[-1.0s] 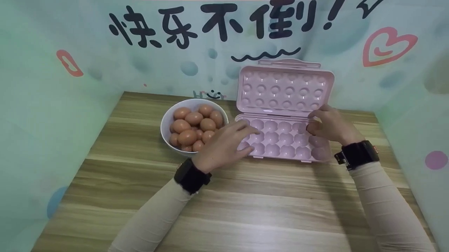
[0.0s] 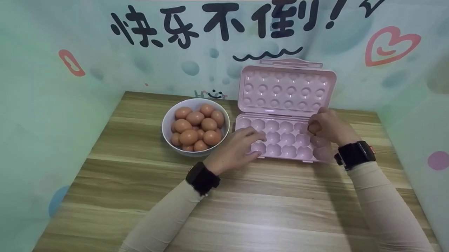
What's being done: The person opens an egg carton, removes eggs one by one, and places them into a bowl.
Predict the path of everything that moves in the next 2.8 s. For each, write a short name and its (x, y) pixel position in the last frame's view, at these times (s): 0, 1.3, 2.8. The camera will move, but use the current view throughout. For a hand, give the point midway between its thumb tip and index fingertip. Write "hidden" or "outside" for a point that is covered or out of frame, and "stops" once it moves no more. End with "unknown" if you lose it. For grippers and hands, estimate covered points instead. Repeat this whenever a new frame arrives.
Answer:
brown egg: (315, 127) (267, 142) (194, 122)
left hand: (262, 141) (268, 137) (195, 117)
right hand: (311, 126) (267, 138) (281, 131)

